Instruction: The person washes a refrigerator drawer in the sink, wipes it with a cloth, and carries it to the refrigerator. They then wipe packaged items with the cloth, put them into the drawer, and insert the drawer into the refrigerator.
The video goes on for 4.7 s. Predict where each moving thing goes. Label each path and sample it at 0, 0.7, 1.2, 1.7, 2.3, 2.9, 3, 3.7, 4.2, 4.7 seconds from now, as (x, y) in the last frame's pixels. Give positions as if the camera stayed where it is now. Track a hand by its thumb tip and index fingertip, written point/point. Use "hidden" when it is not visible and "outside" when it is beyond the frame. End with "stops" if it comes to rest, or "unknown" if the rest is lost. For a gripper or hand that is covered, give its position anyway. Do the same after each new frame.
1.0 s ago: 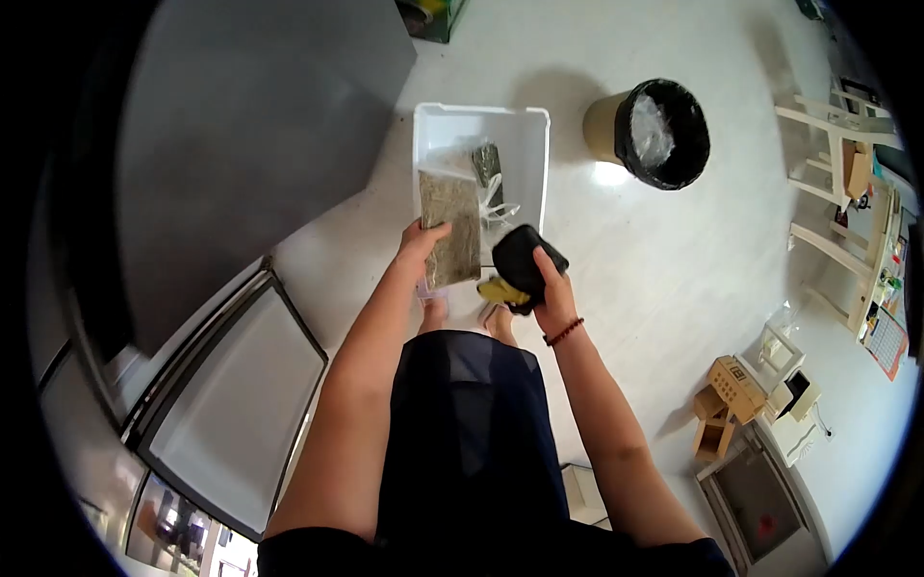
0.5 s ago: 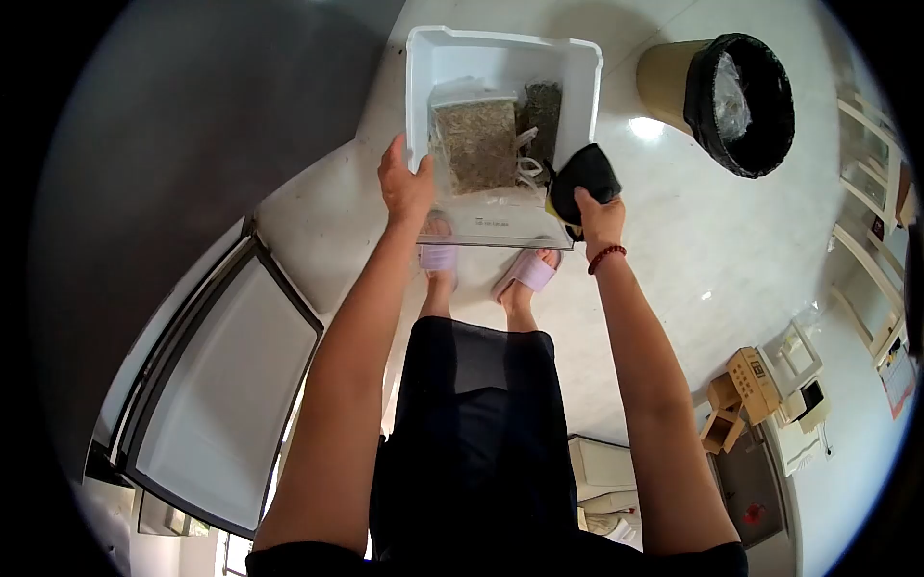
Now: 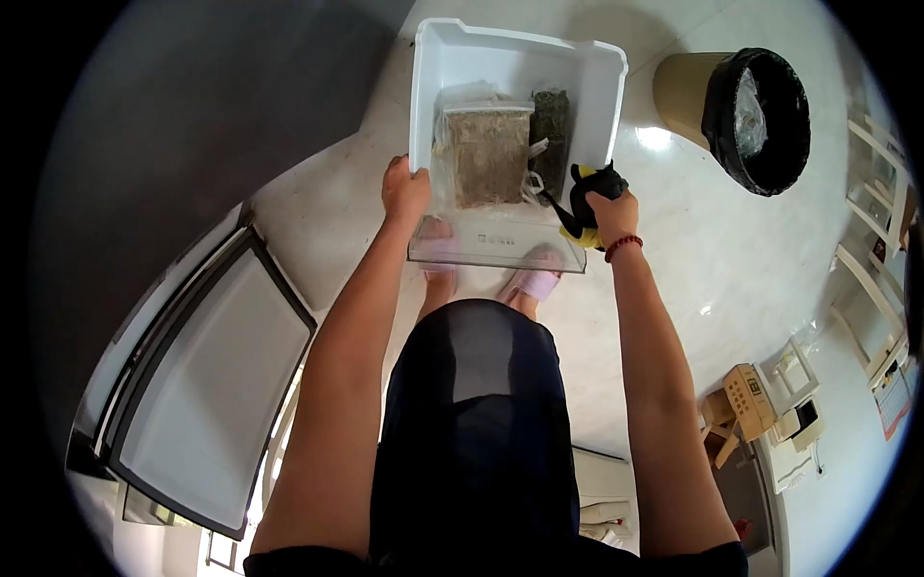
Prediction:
white plastic refrigerator drawer: (513, 147) (377, 415) (333, 452) (335, 407) (294, 255) (220, 117) (222, 105) (260, 75) (259, 64) (258, 56)
flat brown food packet: (487, 154) (382, 444) (337, 478) (335, 451) (276, 375) (149, 189) (149, 168) (192, 92) (175, 86) (171, 66)
dark green food bag: (550, 137) outside outside outside hidden hidden hidden hidden hidden hidden
black and yellow cloth: (592, 199) outside hidden outside (598, 547) (355, 462) (252, 342) (359, 145) (295, 157) (257, 93)
gray refrigerator door with white lining: (231, 94) (231, 94) outside hidden hidden hidden hidden hidden hidden hidden
left hand: (420, 174)/(418, 163) (364, 502)/(357, 476) (339, 524)/(327, 503) (325, 508)/(313, 483) (279, 440)/(266, 381) (168, 319)/(173, 264) (165, 306)/(170, 251) (180, 246)/(181, 203) (159, 248)/(163, 207) (152, 226)/(154, 190)
right hand: (591, 196)/(602, 191) outside unknown

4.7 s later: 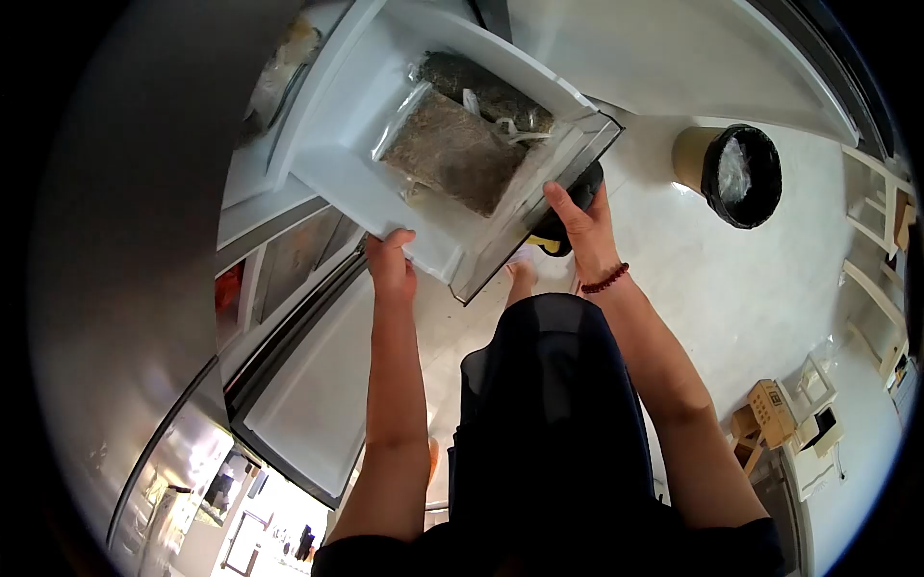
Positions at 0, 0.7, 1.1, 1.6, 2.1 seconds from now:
white plastic refrigerator drawer: (450, 141) (433, 148) (389, 128) (360, 101) (346, 102)
flat brown food packet: (452, 151) (442, 138) (398, 105) (372, 92) hidden
dark green food bag: (487, 94) (481, 81) (432, 57) hidden hidden
black and yellow cloth: (567, 211) (539, 181) (471, 152) (418, 109) (557, 273)
left hand: (409, 233)/(393, 211) (377, 218)/(369, 200) (352, 229)/(356, 216) (398, 182)/(402, 178) (414, 121)/(398, 111)
right hand: (551, 186)/(570, 163) (499, 184)/(531, 156) (444, 153)/(463, 127) (413, 125)/(415, 101) (564, 283)/(558, 265)

